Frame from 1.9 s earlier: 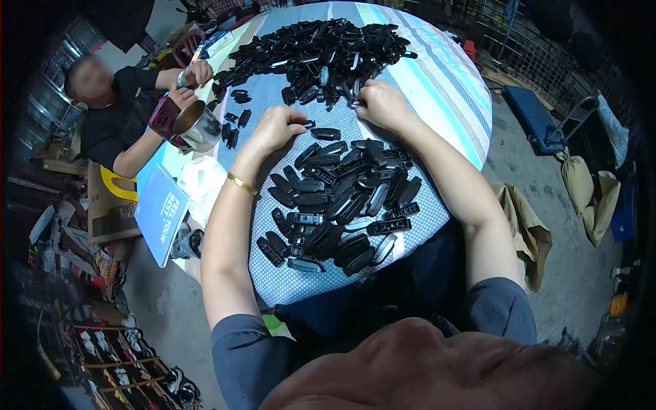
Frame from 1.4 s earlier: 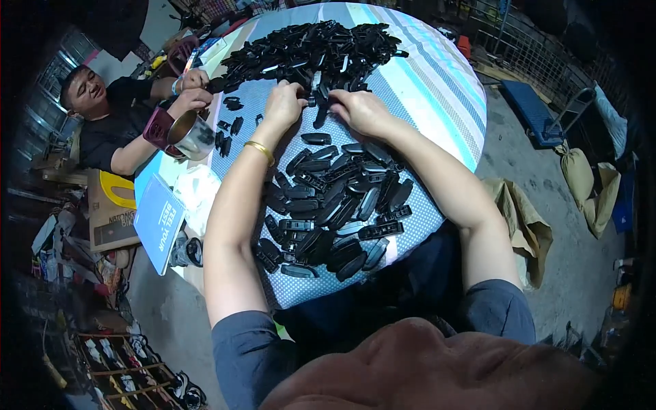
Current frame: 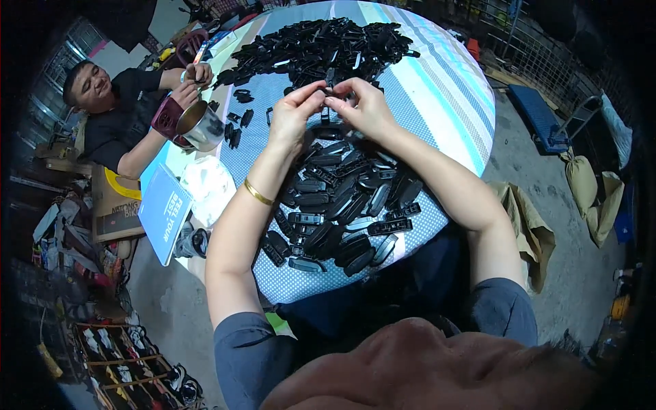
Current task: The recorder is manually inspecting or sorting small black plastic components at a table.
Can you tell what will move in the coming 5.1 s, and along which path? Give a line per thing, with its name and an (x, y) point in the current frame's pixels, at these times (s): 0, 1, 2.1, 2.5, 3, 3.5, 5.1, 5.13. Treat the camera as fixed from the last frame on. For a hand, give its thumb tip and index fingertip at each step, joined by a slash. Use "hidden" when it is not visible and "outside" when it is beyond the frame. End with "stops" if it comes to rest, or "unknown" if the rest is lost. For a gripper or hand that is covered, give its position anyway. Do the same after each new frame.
black oblong plastic clip: (330, 91) (330, 129) hidden hidden hidden hidden hidden hidden
black oblong plastic clip: hidden hidden (325, 91) (324, 92) (328, 92) (330, 97) (331, 128) (331, 128)
left hand: (321, 96)/(323, 86) (297, 91)/(285, 91) (319, 102)/(318, 79) (322, 101)/(321, 83) (322, 101)/(322, 86) (317, 94)/(321, 82) (321, 80)/(317, 74) (322, 83)/(318, 75)
right hand: (331, 98)/(335, 90) (339, 124)/(337, 115) (331, 105)/(331, 87) (332, 104)/(329, 87) (334, 104)/(333, 89) (327, 110)/(329, 98) (369, 76)/(371, 62) (365, 74)/(368, 61)

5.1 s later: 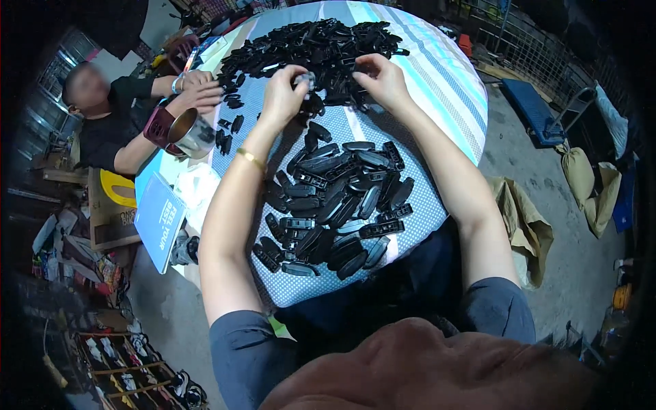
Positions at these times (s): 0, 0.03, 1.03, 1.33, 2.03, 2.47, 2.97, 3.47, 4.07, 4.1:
black oblong plastic clip: (304, 81) (309, 83) (322, 97) (320, 100) (332, 137) (328, 147) (328, 147) hidden hidden hidden
left hand: (310, 82)/(305, 77) (311, 86)/(307, 78) (309, 95)/(308, 78) (308, 97)/(317, 88) (340, 149)/(344, 129) (314, 97)/(320, 103) (318, 85)/(307, 77) (314, 103)/(312, 87) stops
right hand: (358, 76)/(360, 62) (353, 75)/(357, 61) (317, 106)/(323, 91) (316, 116)/(319, 105) (344, 111)/(349, 102) (349, 107)/(353, 97) (352, 87)/(357, 75) (322, 103)/(322, 91) stops

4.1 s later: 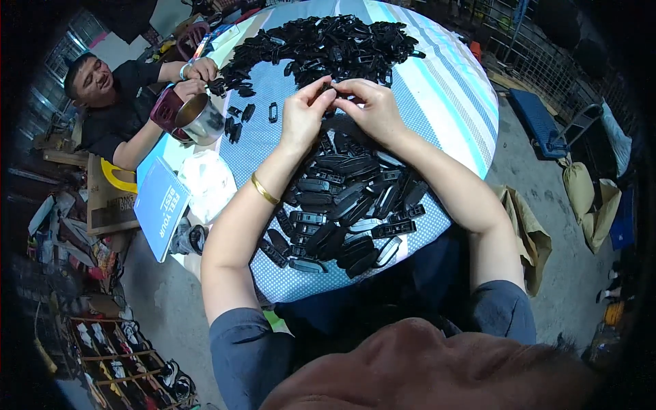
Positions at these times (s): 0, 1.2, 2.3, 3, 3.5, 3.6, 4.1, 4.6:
black oblong plastic clip: (334, 90) (320, 141) hidden hidden hidden hidden hidden hidden
small black plastic frame: (273, 112) (273, 112) (323, 96) hidden hidden hidden hidden hidden
left hand: (331, 94)/(330, 81) (257, 105)/(240, 102) (318, 104)/(321, 94) (322, 91)/(326, 79) (328, 97)/(335, 89) (336, 119)/(341, 111) (313, 126)/(319, 108) (307, 118)/(301, 106)
right hand: (335, 102)/(336, 87) (342, 117)/(341, 112) (337, 106)/(335, 99) (328, 110)/(331, 107) (332, 122)/(330, 111) (336, 123)/(333, 113) (343, 121)/(341, 113) (344, 119)/(344, 113)

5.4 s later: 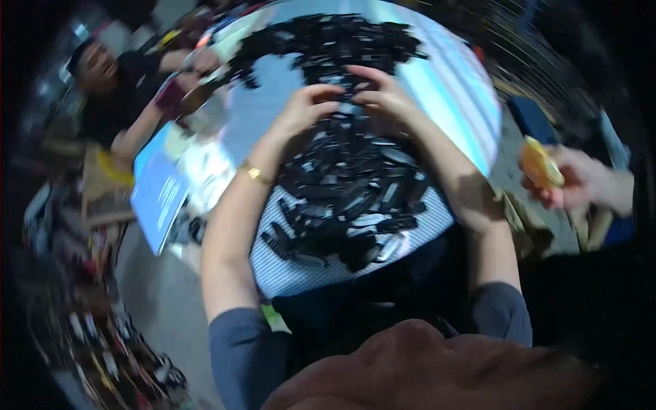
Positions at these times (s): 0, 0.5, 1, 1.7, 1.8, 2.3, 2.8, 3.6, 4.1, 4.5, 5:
left hand: (334, 109)/(339, 95) (334, 101)/(334, 88) (330, 88)/(335, 79) (326, 121)/(327, 112) (314, 120)/(308, 109) (333, 105)/(330, 92) (326, 96)/(325, 84) (329, 86)/(337, 77) (328, 106)/(329, 99) (322, 108)/(324, 93) (297, 106)/(298, 93)
right hand: (352, 100)/(345, 73) (346, 93)/(340, 92) (338, 102)/(341, 91) (341, 123)/(340, 115) (348, 119)/(343, 109) (342, 100)/(336, 94) (342, 97)/(335, 92) (332, 108)/(335, 101) (395, 101)/(382, 96) (376, 101)/(376, 98) (378, 88)/(376, 82)

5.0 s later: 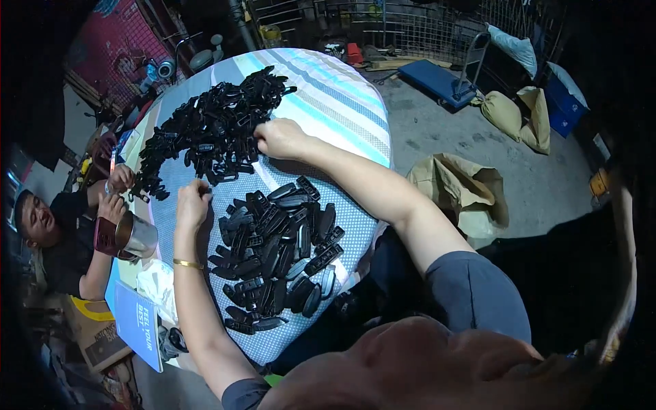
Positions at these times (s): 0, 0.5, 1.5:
black oblong plastic clip: hidden (215, 169) (227, 154)
left hand: (205, 195)/(201, 183) (226, 174)/(217, 158) (222, 156)/(222, 145)
right hand: (260, 144)/(257, 139) (226, 164)/(223, 163) (229, 158)/(233, 148)

